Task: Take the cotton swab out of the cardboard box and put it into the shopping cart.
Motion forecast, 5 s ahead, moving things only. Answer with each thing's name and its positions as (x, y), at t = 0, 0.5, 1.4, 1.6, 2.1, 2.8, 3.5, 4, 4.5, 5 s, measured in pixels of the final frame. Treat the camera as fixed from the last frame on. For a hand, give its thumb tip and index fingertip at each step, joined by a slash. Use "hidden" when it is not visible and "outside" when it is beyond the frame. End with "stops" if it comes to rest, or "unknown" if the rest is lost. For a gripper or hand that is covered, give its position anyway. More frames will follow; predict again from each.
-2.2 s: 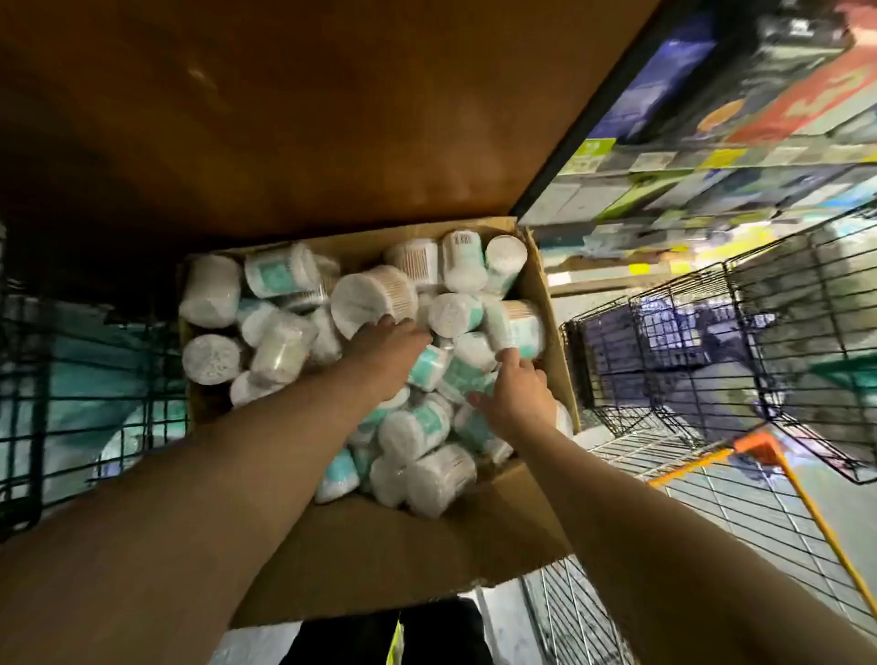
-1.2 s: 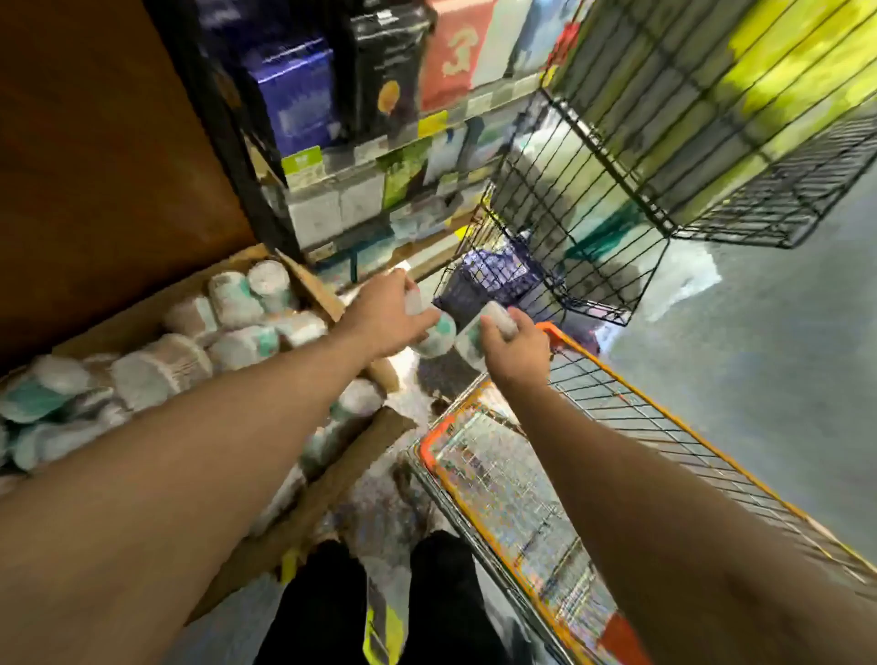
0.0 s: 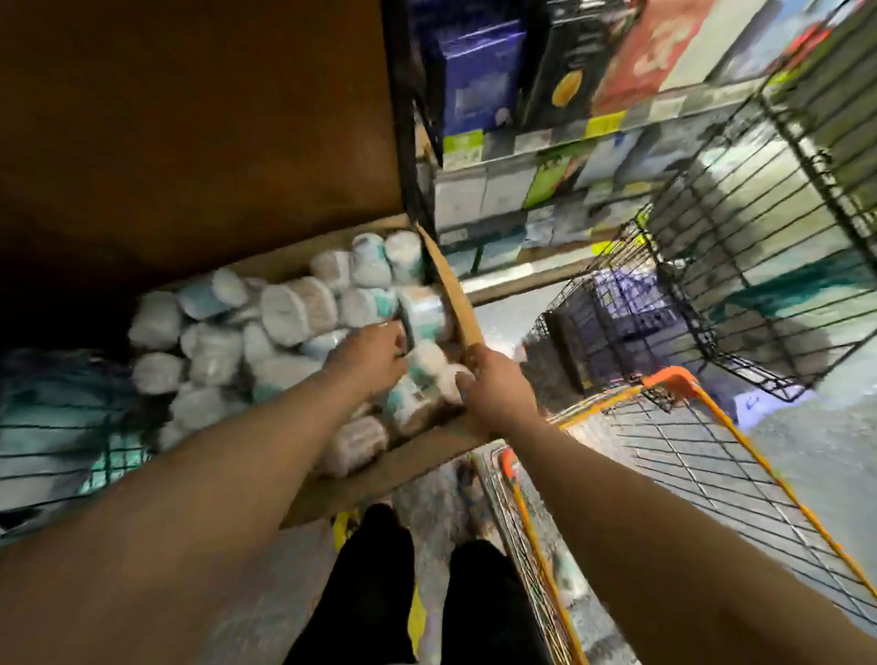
small teal-label cotton swab tub: (407, 404) (411, 401) (629, 469) (596, 484) stops
small white-lidded cotton swab tub: (454, 384) (442, 383) (665, 497) (638, 514) hidden hidden hidden hidden hidden hidden
small teal-label cotton swab tub: hidden hidden (384, 393) (384, 393) (380, 388) (374, 382) (379, 347) (598, 364) (591, 508) hidden
small teal-label cotton swab tub: (426, 362) (426, 362) (426, 362) (426, 362) (420, 364) (412, 366) (429, 346) (645, 405) (620, 536) hidden
left hand: (407, 359)/(400, 350) (418, 422)/(402, 372) (651, 500)/(630, 444) (605, 518)/(596, 463) (561, 354)/(558, 346) (360, 395)/(355, 371) (391, 368)/(362, 330) (635, 388)/(597, 337) (588, 511)/(588, 476) (523, 341)/(516, 347)
right hand: (456, 377)/(463, 364) (431, 387)/(447, 367) (646, 501)/(679, 491) (618, 520)/(655, 505) (590, 376)/(589, 375) (415, 379)/(426, 345) (411, 332)/(441, 315) (656, 389)/(675, 389) (635, 529)/(652, 524) (555, 361)/(553, 367)

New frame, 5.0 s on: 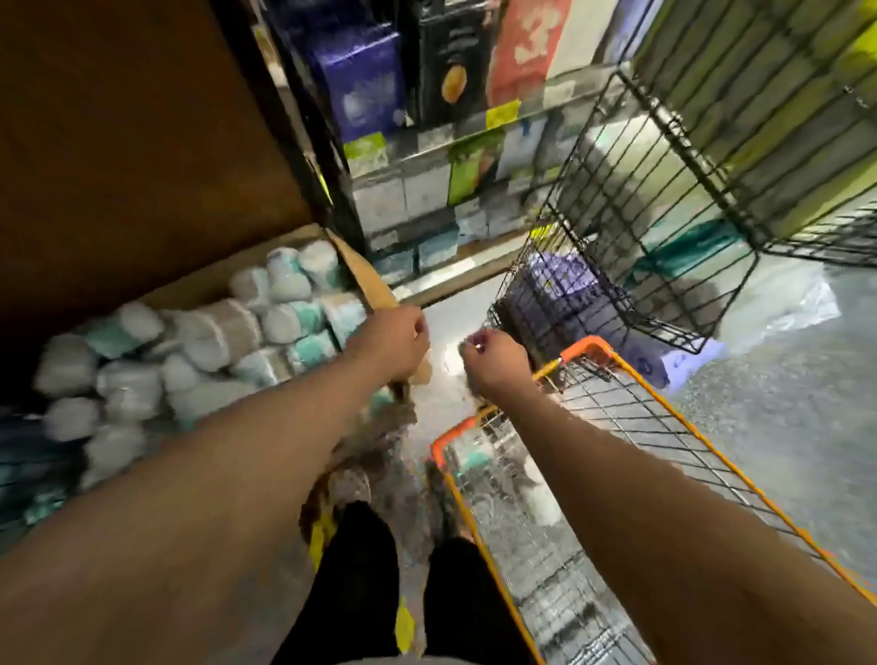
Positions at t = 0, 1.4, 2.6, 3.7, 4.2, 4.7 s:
small teal-label cotton swab tub: (311, 352) (311, 352) (311, 352) (317, 364) (317, 372) (309, 327)
small teal-label cotton swab tub: (293, 321) (293, 321) (293, 321) (294, 325) (297, 328) (350, 311)
left hand: (427, 332)/(423, 338) (316, 344)/(277, 328) (503, 388)/(497, 390) (301, 367)/(284, 352) (310, 383)/(287, 359) (314, 325)/(286, 301)
right hand: (464, 346)/(466, 353) (331, 364)/(356, 338) (547, 407)/(546, 411) (286, 325)/(285, 303) (272, 332)/(283, 321) (347, 282)/(363, 286)

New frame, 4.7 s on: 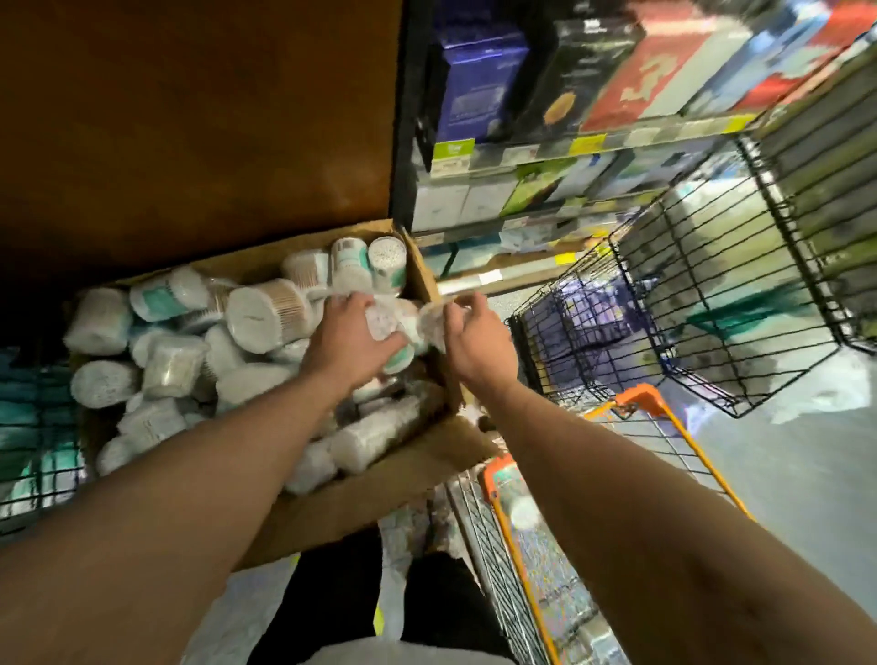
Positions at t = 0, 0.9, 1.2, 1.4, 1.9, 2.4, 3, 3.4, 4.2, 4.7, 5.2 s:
small clear cotton swab tub: (311, 466) (311, 466) (311, 466) (311, 466) hidden hidden (355, 400) (574, 384) hidden hidden hidden
small clear cotton swab tub: (399, 418) (399, 418) (399, 418) (399, 418) (399, 418) (356, 433) (413, 381) (596, 429) hidden hidden hidden
left hand: (407, 337)/(375, 304) (595, 499)/(585, 470) (500, 359)/(500, 359) (356, 350)/(352, 355) (303, 403)/(262, 370) (316, 410)/(312, 395) (370, 412)/(347, 382) (599, 405)/(566, 363) (567, 403)/(568, 398) (317, 395)/(319, 385) (314, 393)/(323, 383)
right hand: (451, 300)/(457, 304) (631, 513)/(623, 515) (523, 371)/(521, 372) (420, 341)/(425, 345) (316, 435)/(346, 414) (333, 444)/(348, 415) (396, 373)/(422, 367) (628, 409)/(617, 431) (596, 418)/(588, 432) (379, 410)/(395, 399) (372, 420)/(388, 403)

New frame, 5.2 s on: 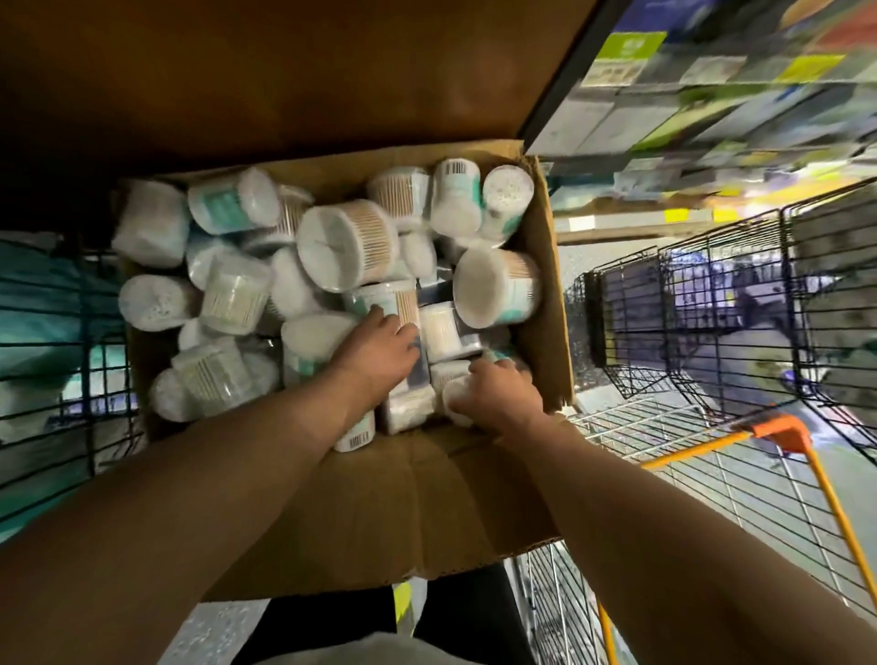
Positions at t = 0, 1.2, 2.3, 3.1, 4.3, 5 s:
small white-lidded cotton swab tub: (410, 407) hidden (427, 431) (444, 397) hidden hidden
small white-lidded cotton swab tub: (458, 398) (470, 396) (514, 394) (535, 395) hidden hidden
small clear cotton swab tub: hidden hidden (466, 406) (466, 406) hidden (466, 381)
left hand: (393, 355)/(401, 341) (420, 415)/(436, 392) (429, 433)/(438, 423) (449, 442)/(455, 372) (770, 419)/(740, 419) (455, 389)/(462, 355)
right hand: (454, 397)/(470, 375) (463, 398)/(484, 373) (504, 387)/(533, 359) (523, 382)/(552, 363) (752, 432)/(723, 457) (485, 386)/(497, 366)

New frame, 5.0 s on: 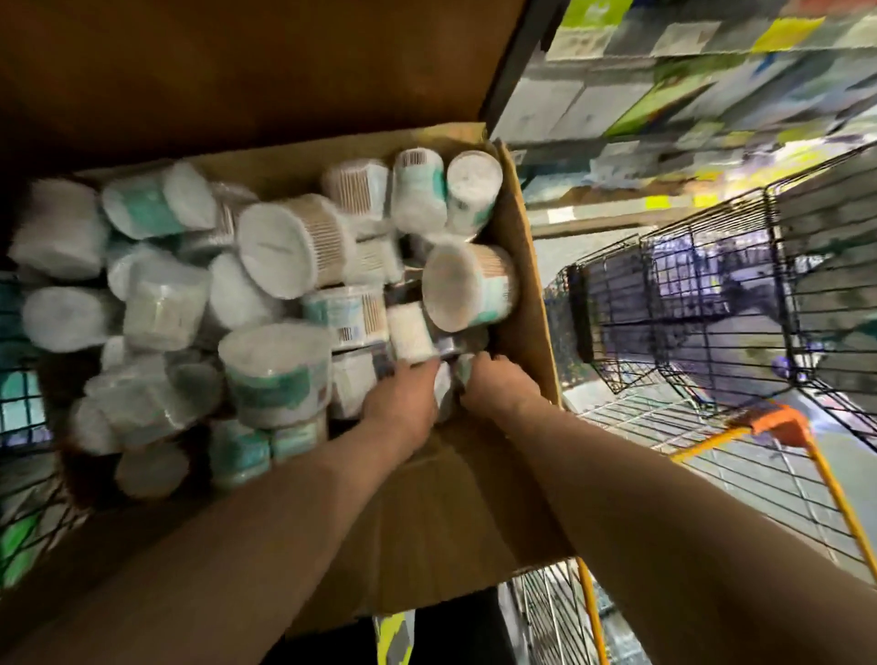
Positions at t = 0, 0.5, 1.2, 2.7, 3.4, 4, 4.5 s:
small clear cotton swab tub: (441, 388) (441, 379) (676, 330) hidden hidden hidden hidden
small teal-label cotton swab tub: (466, 370) (464, 377) (717, 417) hidden hidden hidden hidden
large round teal-label cotton swab tub: (275, 370) (275, 370) hidden (286, 368) (286, 367) (488, 337) (726, 569)
large round wooden cotton swab tub: (295, 245) (295, 245) (295, 245) (295, 245) (295, 245) (597, 338) (736, 618)
left hand: (428, 397)/(435, 360) (448, 380)/(427, 369) (734, 376)/(675, 296) (310, 369)/(265, 329) (319, 372)/(269, 334) (551, 345)/(438, 266) (750, 614)/(694, 513)
right hand: (461, 392)/(474, 370) (468, 400)/(472, 369) (753, 417)/(742, 409) (328, 312)/(376, 302) (298, 317)/(371, 307) (608, 320)/(622, 335) (731, 590)/(711, 611)

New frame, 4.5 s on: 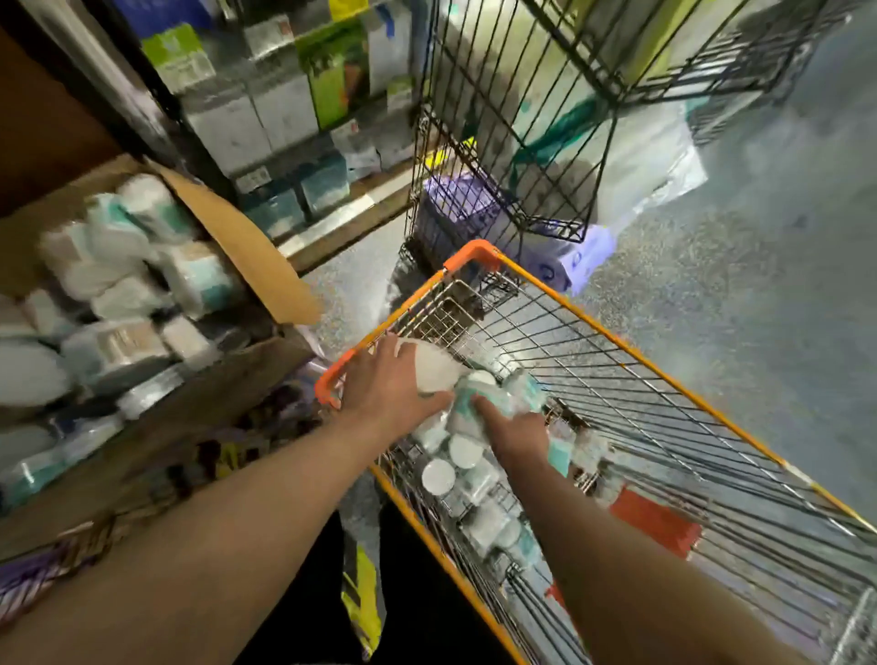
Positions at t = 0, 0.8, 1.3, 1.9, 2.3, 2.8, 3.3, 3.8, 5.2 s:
large round teal-label cotton swab tub: (426, 370) hidden hidden hidden (401, 409) stops
large round wooden cotton swab tub: (194, 278) (194, 278) (188, 281) (169, 290) (352, 259) (491, 447) hidden hidden hidden
rectangular box of wooden cotton swabs: (115, 351) (121, 347) (124, 344) (90, 308) (236, 194) (446, 407) hidden hidden hidden
clear box of black and white swabs: hidden hidden (169, 407) (169, 407) (169, 407) (169, 407) (169, 407) (169, 407) (162, 232)
clear box of black and white swabs: hidden hidden (180, 339) (180, 339) hidden hidden hidden (174, 342) (280, 236)
left hand: (456, 392)/(410, 348) (108, 260)/(106, 274) (133, 358)/(110, 309) (103, 334)/(49, 279) (266, 230)/(193, 171) (459, 431)/(434, 372) (271, 221)/(270, 228) (89, 411)/(91, 389) (211, 278)/(127, 198)
right hand: (472, 391)/(506, 424) (180, 243)/(201, 242) (154, 284)/(178, 242) (121, 270)/(151, 247) (359, 226)/(393, 231) (509, 433)/(527, 444) (349, 243)/(354, 256) (158, 357)/(168, 307) (236, 234)/(298, 217)

